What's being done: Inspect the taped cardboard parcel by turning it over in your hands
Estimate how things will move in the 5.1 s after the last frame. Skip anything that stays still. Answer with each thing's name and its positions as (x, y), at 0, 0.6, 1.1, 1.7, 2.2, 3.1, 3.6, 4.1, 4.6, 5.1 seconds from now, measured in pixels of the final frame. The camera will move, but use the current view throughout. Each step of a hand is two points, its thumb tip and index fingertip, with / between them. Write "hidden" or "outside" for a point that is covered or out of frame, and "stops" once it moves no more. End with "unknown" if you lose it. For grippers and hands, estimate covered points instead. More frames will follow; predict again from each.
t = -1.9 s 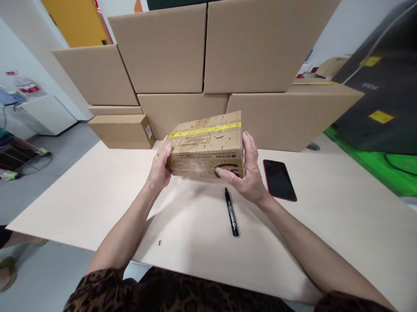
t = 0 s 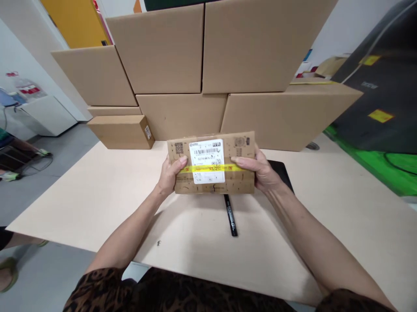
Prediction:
cardboard parcel with yellow tape: (212, 163) (210, 149) (209, 137) (208, 141) (219, 150) (203, 138) (214, 142) (206, 160) (208, 155) (205, 154)
black marker pen: (230, 215) (230, 215) (230, 215) (230, 215) (230, 215) (230, 215) (230, 215) (230, 215) (230, 212) (276, 195)
left hand: (187, 157)/(189, 149) (184, 157)/(184, 152) (180, 154)/(165, 137) (184, 153)/(194, 155) (182, 153)/(203, 161) (200, 168)/(192, 149) (204, 169)/(164, 142) (206, 185)/(198, 159) (199, 184)/(177, 146) (195, 182)/(172, 143)
right hand: (232, 160)/(235, 137) (235, 146)/(229, 146) (236, 150)/(233, 145) (244, 146)/(235, 140) (258, 136)/(249, 133) (233, 151)/(238, 141) (221, 174)/(250, 129) (215, 183)/(201, 166) (235, 199)/(222, 198) (241, 187)/(248, 192)

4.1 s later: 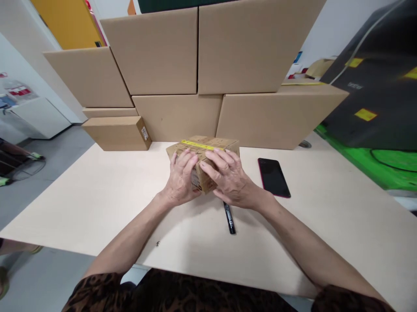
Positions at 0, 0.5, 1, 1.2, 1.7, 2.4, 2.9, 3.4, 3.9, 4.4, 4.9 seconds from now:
black marker pen: (229, 216) (228, 211) (271, 192) (269, 178) (259, 169) (239, 206) (249, 211) stops
black smartphone with red edge: (274, 177) (274, 177) (274, 177) (274, 177) (274, 177) (274, 177) (273, 175) (262, 173) (251, 167) (247, 173) (228, 175)
left hand: (204, 185)/(196, 158) (197, 184)/(175, 147) (193, 182)/(170, 144) (194, 182)/(171, 145) (195, 183)/(173, 146) (197, 186)/(176, 146) (197, 186)/(178, 147) (194, 181)/(175, 145) (195, 184)/(172, 144) (195, 184)/(172, 145) (197, 186)/(178, 147)
right hand: (213, 182)/(199, 166) (233, 198)/(220, 198) (238, 186)/(245, 190) (231, 165)/(233, 167) (226, 154)/(228, 158) (240, 194)/(233, 198) (257, 173)/(281, 161) (255, 168)/(269, 169) (253, 161)/(259, 164) (255, 175)/(261, 160) (240, 175)/(244, 162)

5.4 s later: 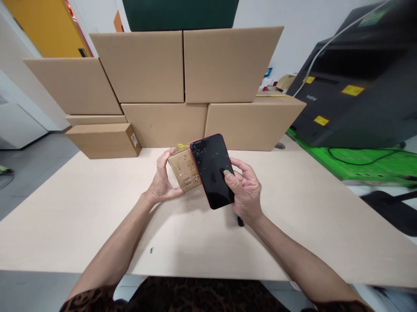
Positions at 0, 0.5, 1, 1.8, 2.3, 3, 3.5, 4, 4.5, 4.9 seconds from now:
cardboard parcel with yellow tape: (192, 166) (194, 164) (198, 162) (197, 161) (189, 158) (197, 151) (235, 183) (220, 163) (202, 153) (193, 147)
black marker pen: (240, 221) (240, 221) (240, 221) (240, 221) (240, 221) (240, 221) (240, 221) (240, 221) (240, 221) (231, 206)
black smartphone with red edge: (214, 171) (229, 165) (251, 170) (247, 168) (244, 171) stops
left hand: (187, 189)/(169, 153) (188, 190)/(168, 153) (188, 189)/(167, 153) (188, 189)/(166, 152) (169, 177)/(158, 141) (176, 166)/(184, 159) (181, 174)/(191, 179) unknown
right hand: (224, 173)/(227, 161) (238, 165)/(243, 155) (252, 164)/(260, 168) (243, 175)/(254, 174) (212, 182)/(207, 148) (228, 154)/(222, 137) (250, 150)/(235, 145) (252, 153)/(240, 151) (236, 142)/(223, 149) (230, 202)/(225, 193)

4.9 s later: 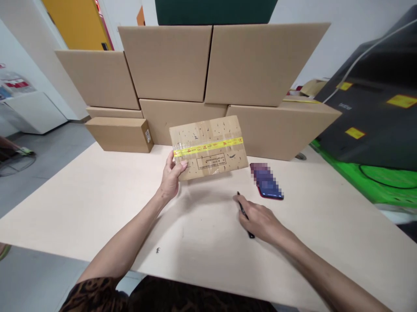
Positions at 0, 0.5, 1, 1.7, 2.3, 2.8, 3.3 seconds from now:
cardboard parcel with yellow tape: (208, 148) (210, 151) (217, 161) (221, 155) (216, 157) (214, 155) (219, 158)
black marker pen: (245, 216) (247, 186) (248, 188) (250, 191) stops
left hand: (187, 161)/(182, 149) (186, 162)/(185, 150) (186, 160)/(188, 151) (185, 164)/(182, 146) (196, 187)/(201, 163) unknown
right hand: (241, 210)/(235, 199) (246, 157)/(234, 162) (235, 159)/(234, 150) (271, 152)/(245, 144) (255, 153)/(243, 151) (269, 158)/(257, 155) (257, 157)/(259, 160)

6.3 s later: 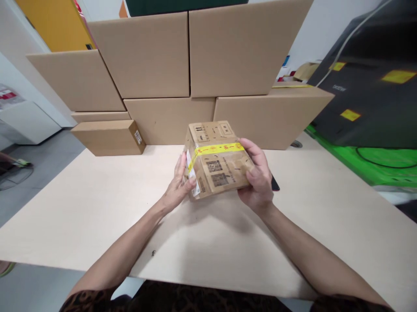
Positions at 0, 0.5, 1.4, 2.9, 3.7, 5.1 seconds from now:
cardboard parcel with yellow tape: (218, 160) (207, 153) (199, 158) (217, 166) (213, 160) (222, 160)
left hand: (194, 178)/(187, 153) (178, 164)/(166, 146) (152, 157)/(171, 148) (175, 164)/(170, 143) (181, 165)/(180, 152) (191, 184)/(200, 159)
right hand: (245, 168)/(242, 142) (252, 152)/(241, 147) (240, 153)/(231, 144) (251, 150)/(231, 152) (254, 139)/(242, 134) (243, 146)/(227, 152)

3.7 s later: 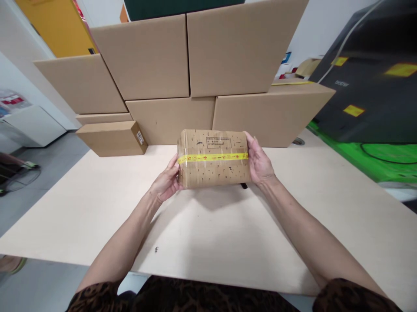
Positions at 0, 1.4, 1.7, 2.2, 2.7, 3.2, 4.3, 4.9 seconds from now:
cardboard parcel with yellow tape: (214, 159) (222, 158) (214, 154) (203, 171) (200, 182) (207, 189) (211, 191) (203, 182)
left hand: (182, 164)/(181, 151) (192, 182)/(201, 158) (195, 181)/(190, 153) (191, 170)/(183, 150) (177, 167)/(166, 144) (182, 184)/(178, 160) (187, 178)/(180, 149) (186, 162)/(181, 149)
right hand: (254, 137)/(242, 133) (243, 144)/(228, 151) (240, 145)/(231, 142) (215, 176)/(216, 150) (213, 181)/(215, 145) (220, 188)/(227, 138) (226, 174)/(229, 153) (213, 167)/(218, 154)

